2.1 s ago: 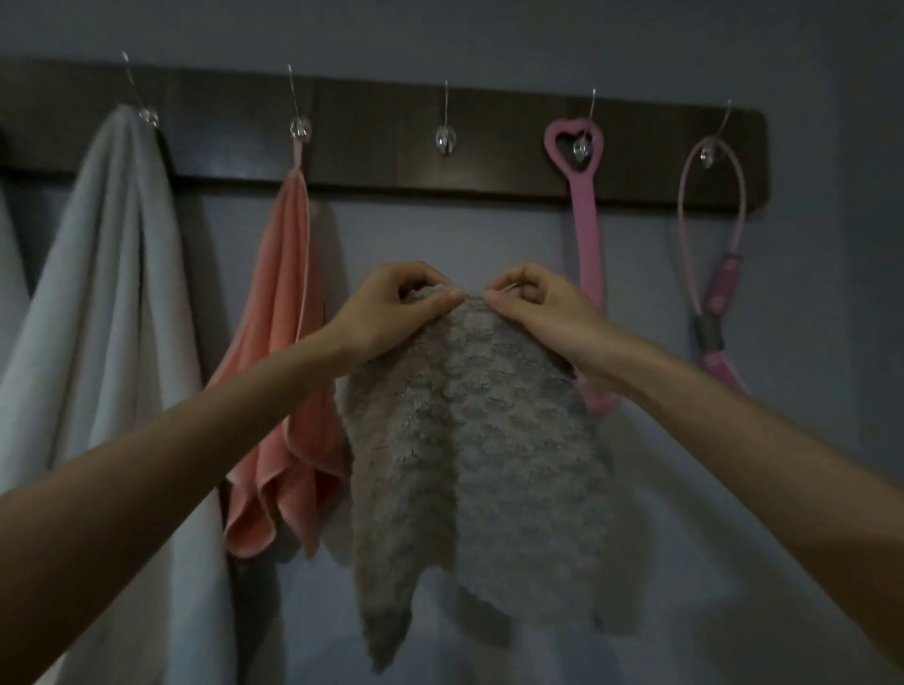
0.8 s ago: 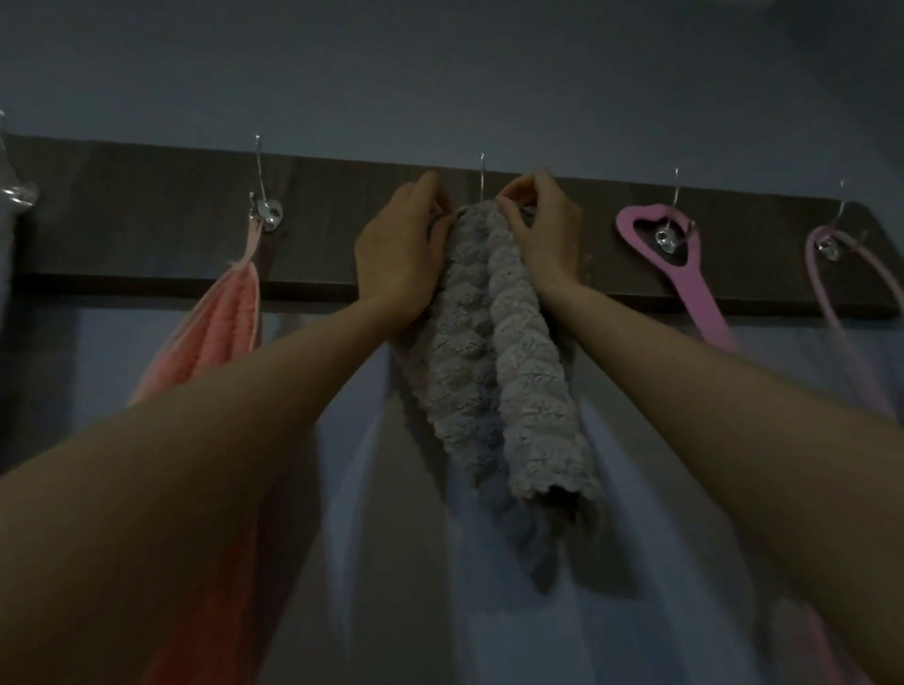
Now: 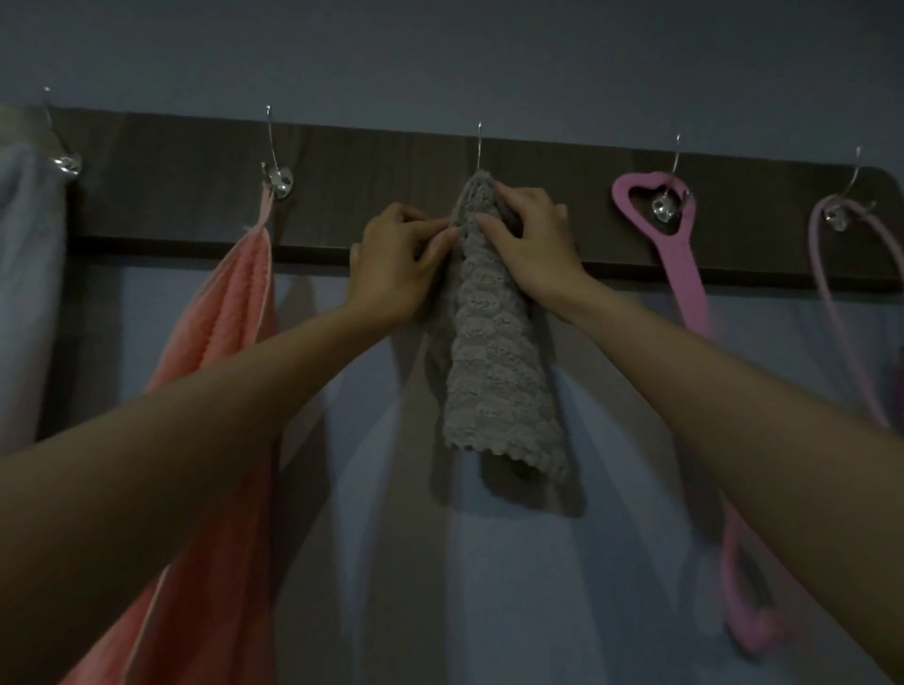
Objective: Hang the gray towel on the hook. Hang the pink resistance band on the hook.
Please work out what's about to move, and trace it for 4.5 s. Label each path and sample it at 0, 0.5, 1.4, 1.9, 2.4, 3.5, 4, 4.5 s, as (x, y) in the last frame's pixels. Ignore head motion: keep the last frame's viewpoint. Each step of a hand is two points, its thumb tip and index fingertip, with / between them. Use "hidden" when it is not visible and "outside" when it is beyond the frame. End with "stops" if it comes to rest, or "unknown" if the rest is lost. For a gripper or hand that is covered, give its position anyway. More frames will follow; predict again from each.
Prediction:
gray textured towel: (492, 332) (479, 332) (485, 284) stops
left hand: (452, 227)/(455, 217) (482, 296)/(450, 232) (655, 477)/(586, 304) unknown
right hand: (480, 210)/(490, 177) (490, 268)/(500, 213) (870, 560)/(805, 344) unknown

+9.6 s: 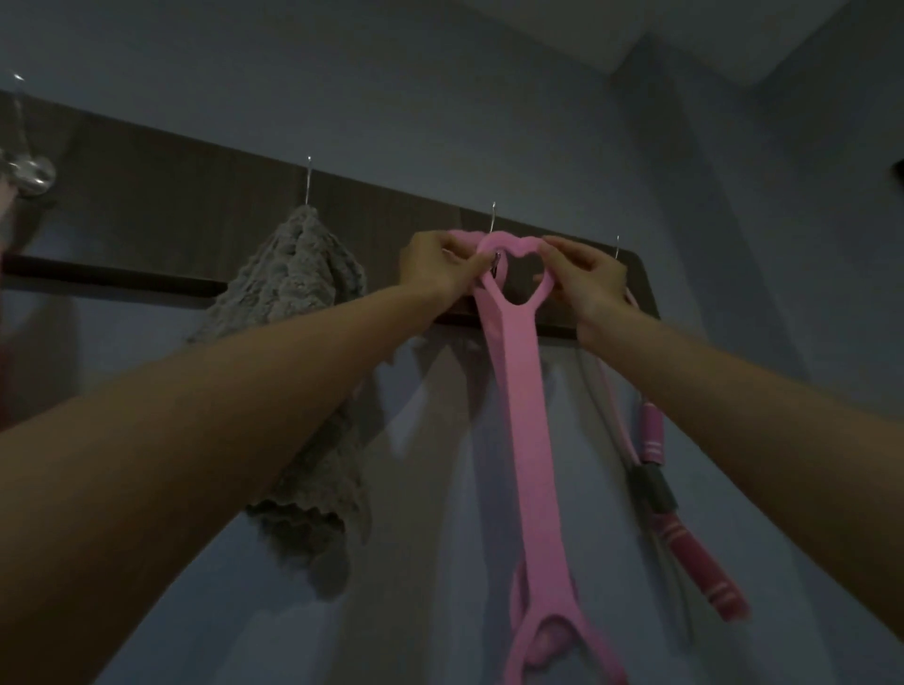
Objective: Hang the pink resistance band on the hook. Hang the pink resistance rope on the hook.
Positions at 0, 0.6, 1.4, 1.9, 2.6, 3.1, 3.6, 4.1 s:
pink heart-handled resistance band: (533, 452) (521, 453) (509, 453) (521, 437) (535, 441) outside stops
left hand: (492, 262)/(482, 264) (489, 259)/(478, 273) (507, 409)/(477, 370) (534, 577)/(514, 548) (531, 673)/(473, 607) outside unknown
right hand: (541, 250)/(545, 241) (520, 269)/(525, 264) (528, 427)/(532, 396) (574, 586)/(575, 528) (656, 656)/(637, 577) outside unknown

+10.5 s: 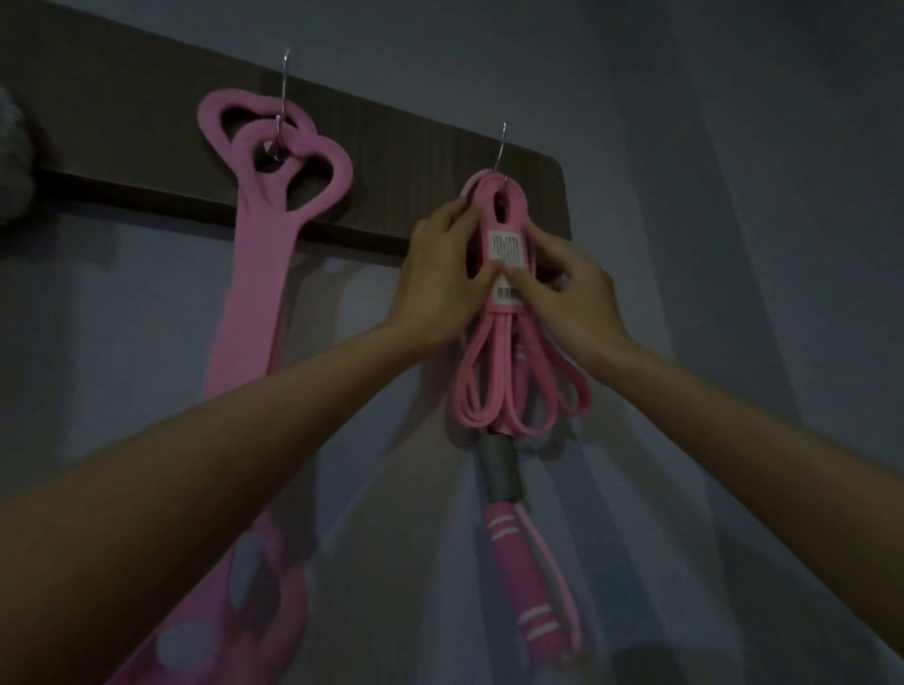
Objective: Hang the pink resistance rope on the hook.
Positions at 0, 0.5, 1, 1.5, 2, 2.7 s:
left hand: (501, 259)/(482, 198) (488, 342)/(455, 281) (489, 424)/(465, 357) (470, 458)/(440, 387) (235, 521)/(229, 454) (130, 683)/(137, 566)
right hand: (507, 266)/(521, 222) (529, 376)/(537, 321) (527, 577)/(533, 479) (514, 624)/(515, 518) outside/(426, 633) (219, 660)/(285, 534)

